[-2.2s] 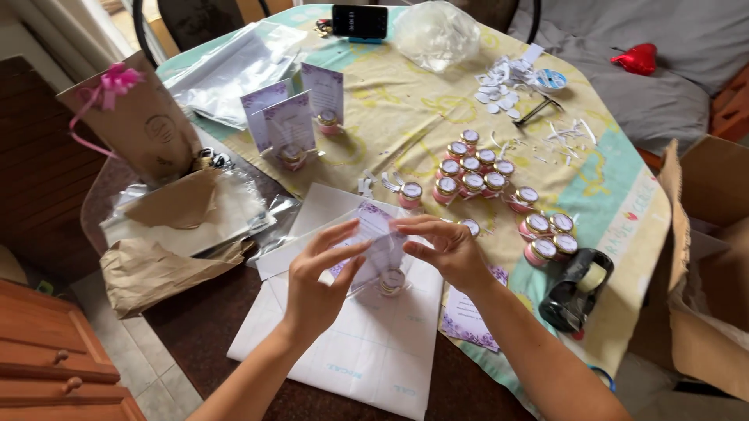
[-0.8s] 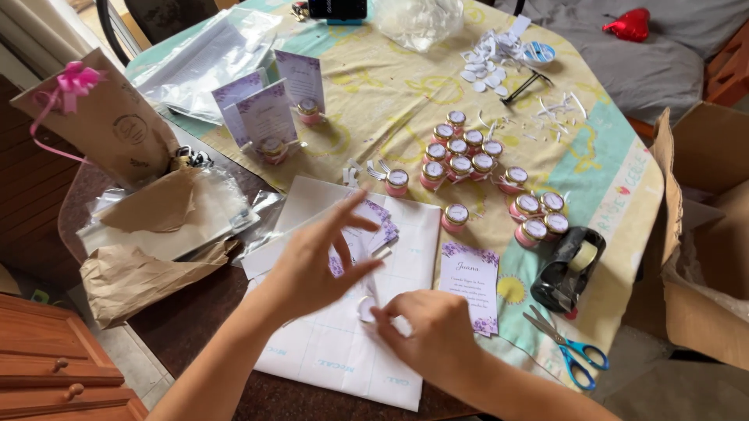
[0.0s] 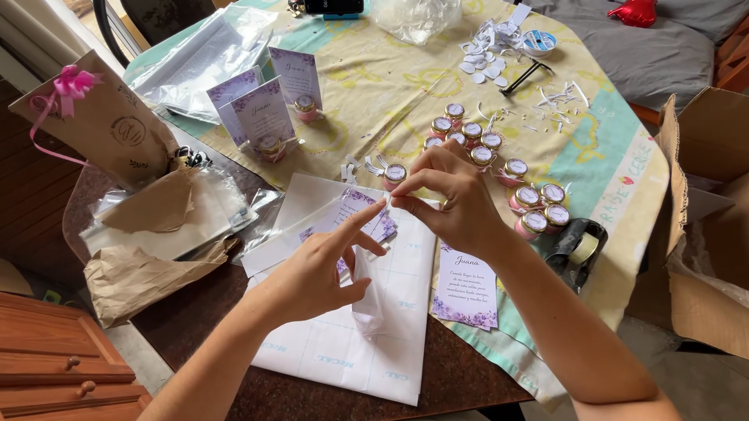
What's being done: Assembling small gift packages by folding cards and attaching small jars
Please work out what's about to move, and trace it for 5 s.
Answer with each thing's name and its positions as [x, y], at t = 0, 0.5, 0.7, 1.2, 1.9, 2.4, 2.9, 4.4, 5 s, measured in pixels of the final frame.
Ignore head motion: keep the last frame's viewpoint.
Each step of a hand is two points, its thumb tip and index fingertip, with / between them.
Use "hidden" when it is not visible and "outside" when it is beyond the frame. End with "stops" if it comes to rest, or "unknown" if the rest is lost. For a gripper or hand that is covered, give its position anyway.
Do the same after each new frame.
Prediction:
clear gift packet with floral card and jar: [366, 295] [366, 295] [364, 296] [362, 288] [353, 287] [354, 288] [356, 285] [382, 281] [371, 283]
left hand: [362, 286]/[385, 202] [360, 285]/[385, 204] [365, 280]/[388, 222] [369, 305]/[363, 257] [363, 323]/[365, 247] [364, 325]/[368, 248] [364, 322]/[368, 245] [359, 254]/[366, 252] [345, 254]/[350, 248]
right hand: [391, 201]/[394, 194] [399, 204]/[405, 202] [463, 226]/[424, 243] [394, 357]/[377, 333] [370, 287]/[372, 295] [355, 289]/[367, 291] [360, 280]/[377, 285] [421, 283]/[419, 285] [399, 266]/[398, 265]

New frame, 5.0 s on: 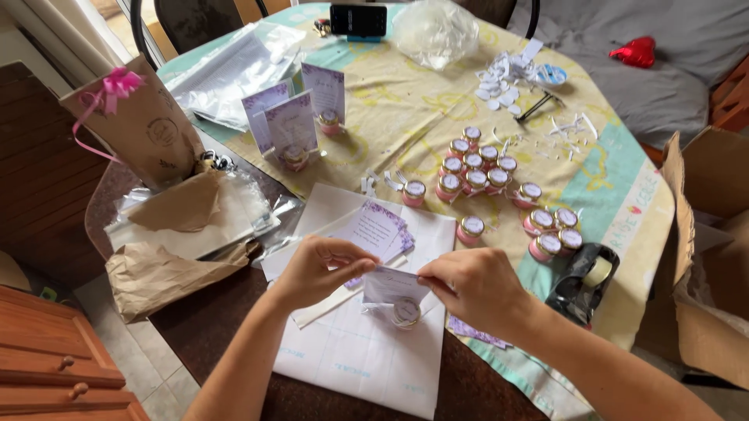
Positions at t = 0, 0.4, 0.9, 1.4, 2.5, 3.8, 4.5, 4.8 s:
clear gift packet with floral card and jar: [394, 296] [386, 156] [347, 121] stops
small clear cellophane bag: hidden hidden hidden [334, 236] [416, 323] [416, 313] [406, 319] [413, 271]
left hand: [373, 265]/[377, 260] [343, 236]/[342, 232] [339, 236]/[337, 241] [349, 254]/[345, 239] [406, 260]/[397, 240] [416, 297]/[410, 292] [394, 280]/[387, 284] [404, 276]/[399, 271]
right hand: [425, 280]/[424, 279] [404, 124]/[406, 122] [364, 89]/[362, 71] [497, 375]/[490, 353] [435, 279]/[418, 281] [430, 301]/[428, 297] [576, 232]/[577, 229] [569, 243]/[572, 240]

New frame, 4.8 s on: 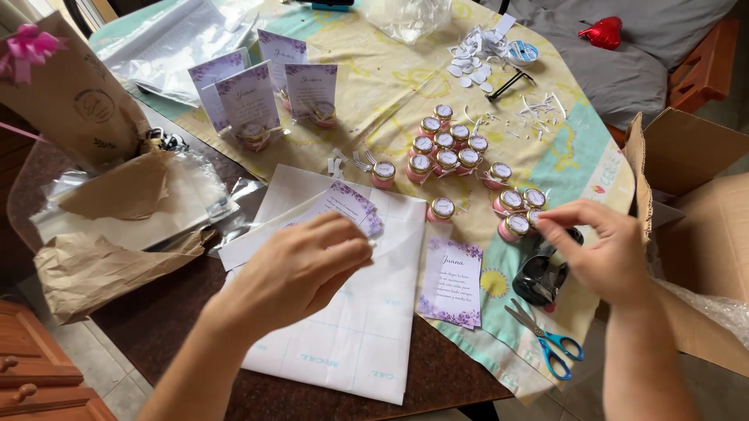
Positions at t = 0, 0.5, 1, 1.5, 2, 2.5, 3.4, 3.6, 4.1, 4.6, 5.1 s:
blue-handled scissors: [543, 336] [548, 341] [582, 351] [593, 247] [389, 216] [382, 217] [412, 233] [419, 241] [461, 184] [584, 231] [584, 231]
small clear cellophane bag: [380, 257] [366, 215] [389, 209] [396, 219] [372, 241] [377, 236] [389, 236] [409, 246] [413, 237] [389, 203] [337, 187]
left hand: [371, 263]/[366, 258] [357, 201]/[334, 213] [370, 210]/[367, 215] [384, 228]/[364, 231] [376, 236]/[365, 239] [367, 212]/[366, 205] [395, 223]/[394, 207] [413, 256]/[403, 246] [383, 255]/[361, 262] [369, 230]/[345, 237] [310, 212]/[296, 220]
right hand: [540, 223]/[542, 220] [547, 369]/[566, 341] [594, 365]/[617, 343] [638, 270]/[666, 221] [385, 228]/[384, 214] [382, 205]/[400, 202] [412, 223]/[419, 210] [420, 230]/[429, 223] [497, 173]/[491, 144] [611, 232]/[627, 228] [514, 209]/[504, 196]

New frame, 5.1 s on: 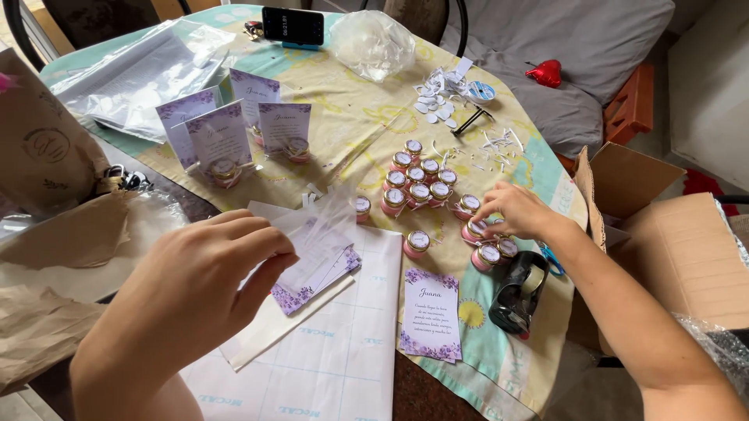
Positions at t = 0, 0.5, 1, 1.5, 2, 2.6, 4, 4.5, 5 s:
small clear cellophane bag: [322, 234] [327, 232] [339, 235] [351, 232] [341, 252] [352, 257] [365, 266] [364, 273] [356, 268]
small pink jar with gold lid: [475, 230] [450, 222] [449, 222] [428, 195] [326, 255] [351, 259] [381, 279] [373, 287] [355, 282]
left hand: [295, 261]/[280, 269] [303, 254]/[279, 273] [323, 263]/[324, 268] [334, 262]/[320, 267] [326, 273]/[330, 277] [340, 277]/[343, 281] [367, 289]/[367, 263] [348, 258]/[357, 244] [367, 297]/[355, 270]
right hand: [485, 239]/[475, 226] [461, 226]/[447, 210] [453, 233]/[447, 213] [460, 201]/[452, 168] [338, 240]/[351, 222] [349, 255]/[363, 229] [375, 282]/[367, 253] [370, 288]/[362, 269] [357, 284]/[352, 260]

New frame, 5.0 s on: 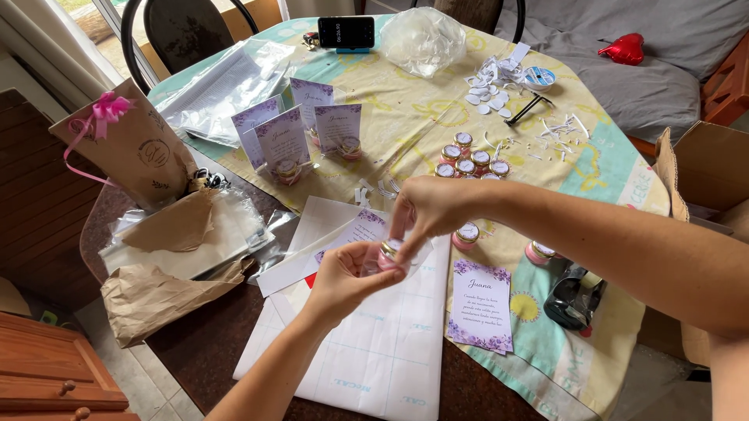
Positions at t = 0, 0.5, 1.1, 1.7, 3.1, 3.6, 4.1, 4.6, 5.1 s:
small clear cellophane bag: [400, 251] [394, 275] [400, 295] [394, 308] [397, 321] [398, 325] [395, 324] [409, 289] [399, 306]
small pink jar with gold lid: [392, 256] [398, 271] [401, 300] [390, 311] [399, 323] [401, 324] [397, 332] [418, 298] [404, 316]
left hand: [410, 278]/[400, 254] [403, 271]/[406, 270] [403, 268]/[410, 272] [380, 261]/[391, 269] [391, 287]/[390, 291] [394, 286]/[393, 310] [395, 286]/[397, 306] [396, 271]/[404, 280] [365, 316]/[367, 309]
right hand: [400, 266]/[396, 244] [403, 258]/[400, 256] [405, 272]/[412, 280] [400, 330]/[394, 287] [408, 303]/[404, 306] [403, 305]/[402, 316] [403, 311]/[403, 321] [414, 294]/[422, 297] [435, 294]/[454, 287]

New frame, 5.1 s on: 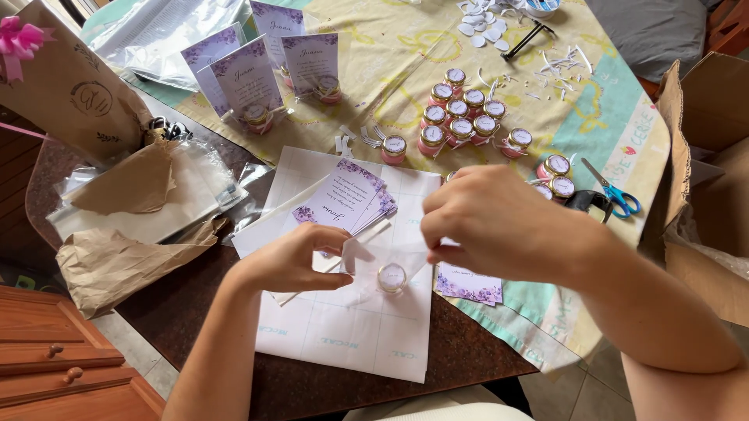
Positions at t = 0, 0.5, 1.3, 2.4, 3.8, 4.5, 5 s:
purple floral printed card: [469, 282] [469, 282] [473, 250] [500, 245] hidden [284, 308] [324, 286]
left hand: [349, 280]/[351, 272] [352, 285]/[369, 243] [351, 246]/[343, 245] [343, 244]/[338, 259] [344, 249]/[337, 253] [334, 248]/[334, 252] [357, 282]/[353, 263]
right hand: [426, 256]/[447, 248] [480, 253]/[490, 215] [503, 218]/[503, 216] [580, 253]/[588, 251] [539, 200]/[545, 188] [418, 240]/[417, 241] [417, 260]/[410, 253]

